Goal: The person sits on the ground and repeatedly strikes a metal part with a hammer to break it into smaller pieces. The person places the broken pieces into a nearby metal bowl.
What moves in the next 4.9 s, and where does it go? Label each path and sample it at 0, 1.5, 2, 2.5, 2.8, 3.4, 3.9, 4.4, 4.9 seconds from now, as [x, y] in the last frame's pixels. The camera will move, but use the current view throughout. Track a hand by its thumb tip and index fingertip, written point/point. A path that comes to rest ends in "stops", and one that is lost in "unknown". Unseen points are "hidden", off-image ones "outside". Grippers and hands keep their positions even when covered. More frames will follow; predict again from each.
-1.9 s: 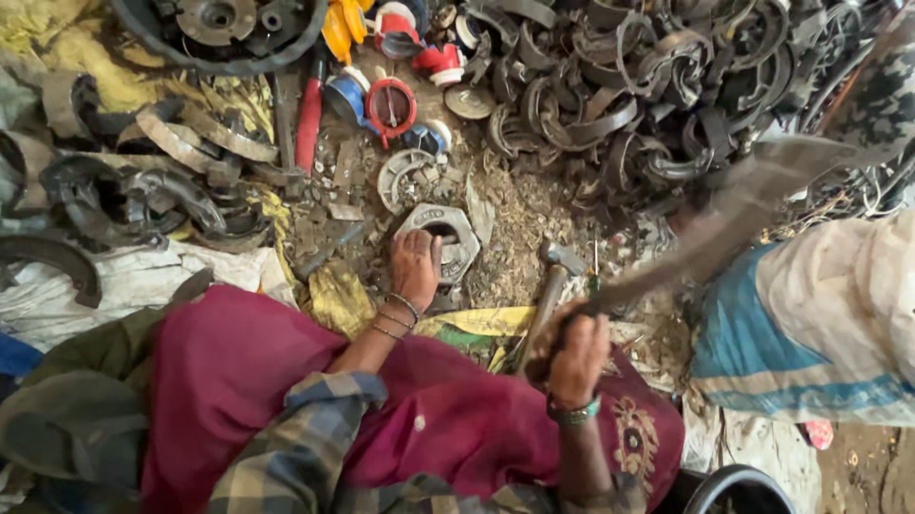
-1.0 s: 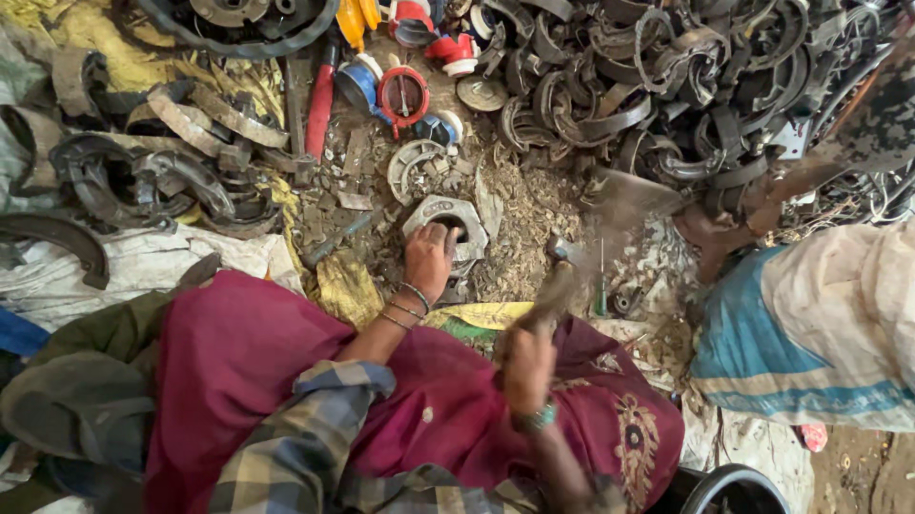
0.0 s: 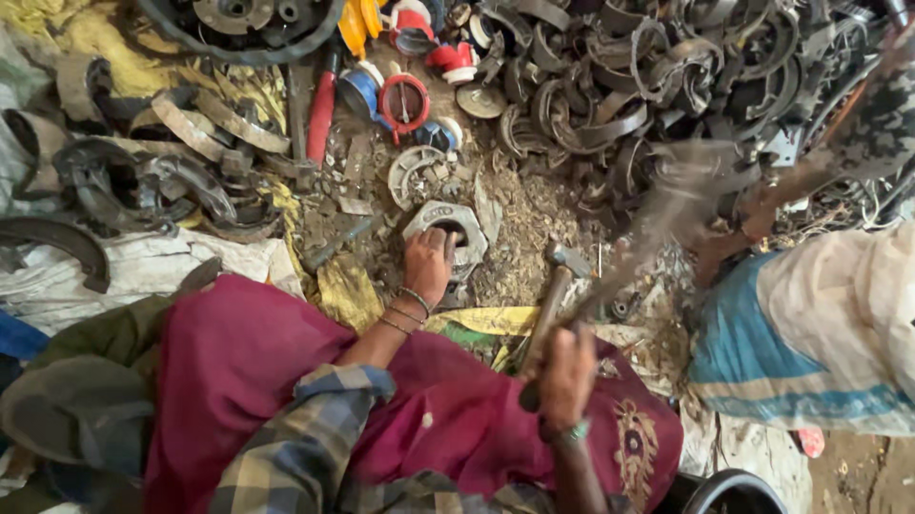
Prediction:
long curved metal cleaver: [636, 250] [507, 264] [729, 329] [608, 232] [585, 262] [648, 297] [718, 337] [676, 267] [491, 250]
left hand: [454, 234]/[446, 240] [446, 264]/[451, 235] [435, 258]/[435, 257] [435, 257]/[442, 247] [439, 254]/[445, 243] [442, 262]/[442, 263] [447, 254]/[446, 255] [445, 255]/[444, 258] [444, 254]/[450, 241]
right hand: [560, 333]/[548, 334] [485, 338]/[486, 335] [566, 337]/[563, 324] [544, 315]/[540, 309] [523, 318]/[522, 316] [529, 323]/[524, 326] [553, 323]/[540, 325] [552, 323]/[542, 318] [486, 322]/[491, 327]

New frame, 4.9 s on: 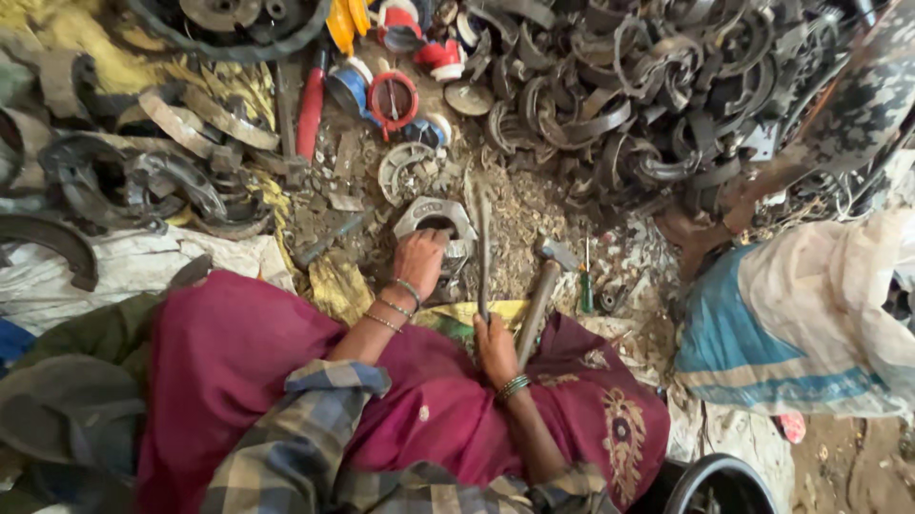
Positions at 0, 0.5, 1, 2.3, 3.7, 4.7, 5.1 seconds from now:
long curved metal cleaver: [483, 250] [463, 250] [460, 265] [552, 259] [525, 266] [501, 264] [523, 269]
small curved metal brake shoe: [452, 247] [448, 248] [434, 249] [425, 249] [449, 251] [453, 247] [447, 255]
left hand: [437, 254]/[443, 241] [434, 270]/[436, 235] [419, 251]/[413, 244] [400, 256]/[396, 253] [430, 247]/[427, 248] [436, 248]/[427, 252] [435, 268]/[431, 263]
right hand: [480, 321]/[485, 326] [454, 321]/[462, 320] [452, 335]/[462, 326] [509, 350]/[518, 340] [499, 334]/[500, 331] [488, 332]/[491, 331] [489, 328]/[491, 335]

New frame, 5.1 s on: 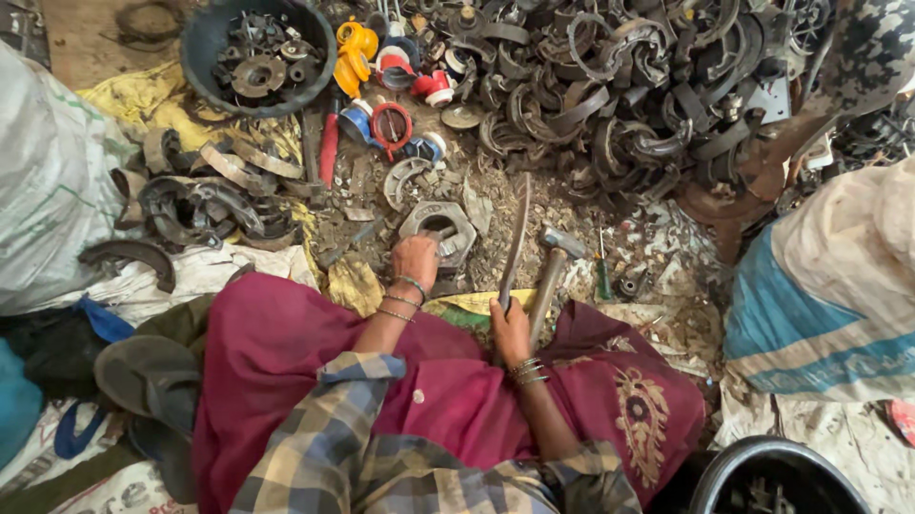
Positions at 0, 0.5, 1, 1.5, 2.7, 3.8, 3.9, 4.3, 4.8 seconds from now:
long curved metal cleaver: [518, 243] [498, 228] [484, 229] [495, 234] [466, 247] [489, 241] [505, 231] [488, 232] [489, 228]
small curved metal brake shoe: [443, 240] [441, 252] [443, 251] [445, 253] [442, 259] [447, 257] [446, 256] [438, 240] [439, 251]
left hand: [435, 252]/[431, 249] [440, 262]/[442, 247] [442, 265]/[444, 258] [442, 265]/[448, 254] [443, 269]/[447, 253] [448, 274]/[454, 267] [445, 269]/[452, 259] [435, 237]/[434, 231] [429, 260]/[427, 249]
right hand: [494, 302]/[500, 311] [484, 298]/[494, 292] [479, 301]/[489, 294] [482, 301]/[491, 296] [471, 305]/[483, 305] [482, 297]/[491, 300] stops

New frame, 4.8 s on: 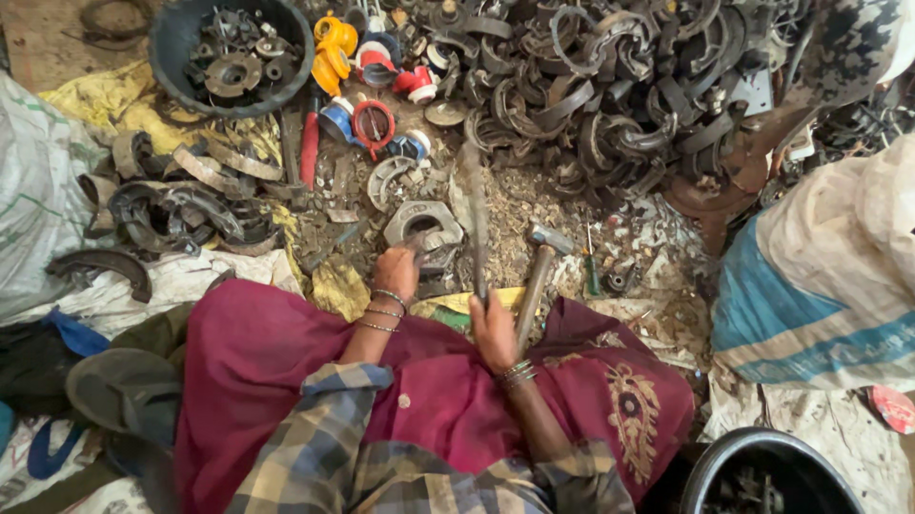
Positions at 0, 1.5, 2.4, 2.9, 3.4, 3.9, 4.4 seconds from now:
long curved metal cleaver: [478, 226] [632, 270] [492, 224] [448, 245] [541, 239] [650, 240] [543, 194]
left hand: [417, 258]/[415, 246] [413, 245]/[410, 251] [388, 249]/[387, 251] [414, 271]/[406, 265] [412, 274]/[410, 255] stops
right hand: [475, 297]/[478, 300] [510, 299]/[509, 298] [484, 295]/[490, 298] [468, 307]/[479, 307] [491, 300]/[493, 300] [528, 286]/[518, 286] [511, 289]/[512, 290]

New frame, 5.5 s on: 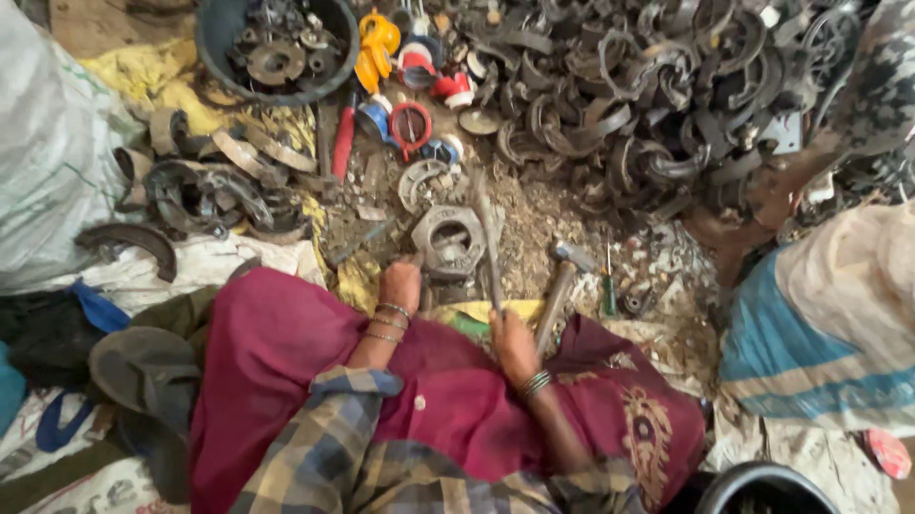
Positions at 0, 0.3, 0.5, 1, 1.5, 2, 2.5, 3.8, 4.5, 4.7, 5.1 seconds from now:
long curved metal cleaver: [489, 243] [679, 250] [460, 259] [553, 254] [528, 224] [528, 203] [487, 231] [523, 237] [591, 237] [488, 247] [574, 246]
small curved metal brake shoe: [433, 261] [434, 252] [433, 248] [428, 249] [428, 250] [426, 247] [430, 251] [457, 230] [460, 233] [462, 231] [453, 236]
left hand: [415, 262]/[415, 259] [414, 263]/[413, 261] [412, 264]/[413, 260] [401, 266]/[402, 267] [399, 263]/[400, 264] [403, 262]/[403, 259] [401, 262]/[402, 258] [445, 230]/[444, 233] [443, 233]/[443, 235] [443, 230]/[442, 234] [437, 241]/[438, 242]
right hand: [491, 306]/[499, 310] [534, 294]/[529, 294] [485, 310]/[494, 313] [506, 307]/[508, 309] [507, 305]/[511, 301] [514, 296]/[519, 299] [491, 301]/[502, 302] [503, 306]/[510, 305] [520, 294]/[530, 290] [495, 300]/[506, 298] [514, 298]/[524, 292]

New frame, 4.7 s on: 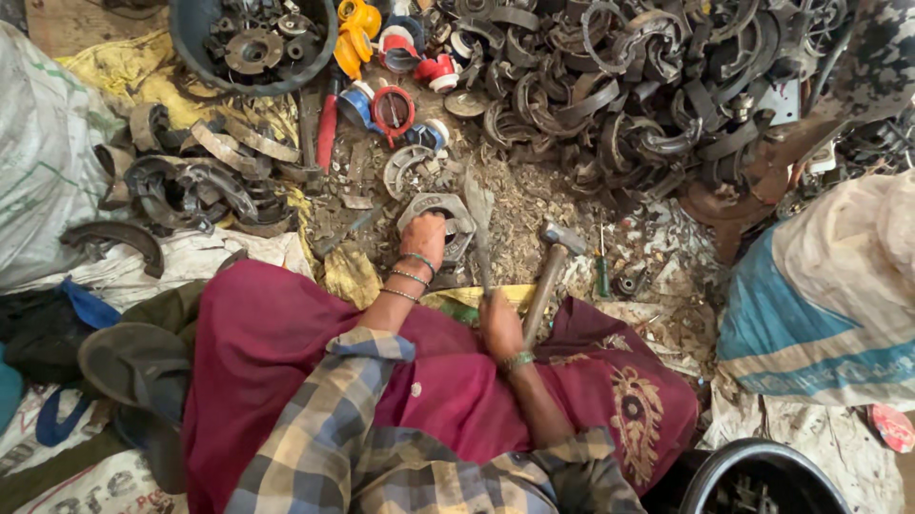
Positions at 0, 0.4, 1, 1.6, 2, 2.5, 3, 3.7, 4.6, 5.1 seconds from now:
long curved metal cleaver: [480, 243] [563, 239] [505, 236] [470, 246] [489, 221] [555, 254] [502, 241] [491, 243] [547, 234] [580, 243]
small curved metal brake shoe: [453, 227] [444, 233] [449, 237] [441, 241] [445, 243] [444, 245] [442, 242] [438, 242] [439, 252] [440, 254]
left hand: [435, 227]/[434, 231] [429, 239]/[430, 239] [431, 241]/[431, 241] [430, 254]/[433, 229] [429, 256]/[439, 234] [423, 253]/[433, 231] [418, 256]/[425, 235] [421, 263]/[423, 242] [427, 269]/[427, 253] [425, 269]/[426, 261]
right hand: [489, 295]/[501, 294] [505, 294]/[515, 287] [495, 300]/[508, 300] [481, 310]/[496, 306] [487, 303]/[499, 298] [506, 297]/[515, 289] [491, 301]/[502, 296] [490, 303]/[498, 294] [506, 295]/[509, 293] [511, 295]/[517, 293]

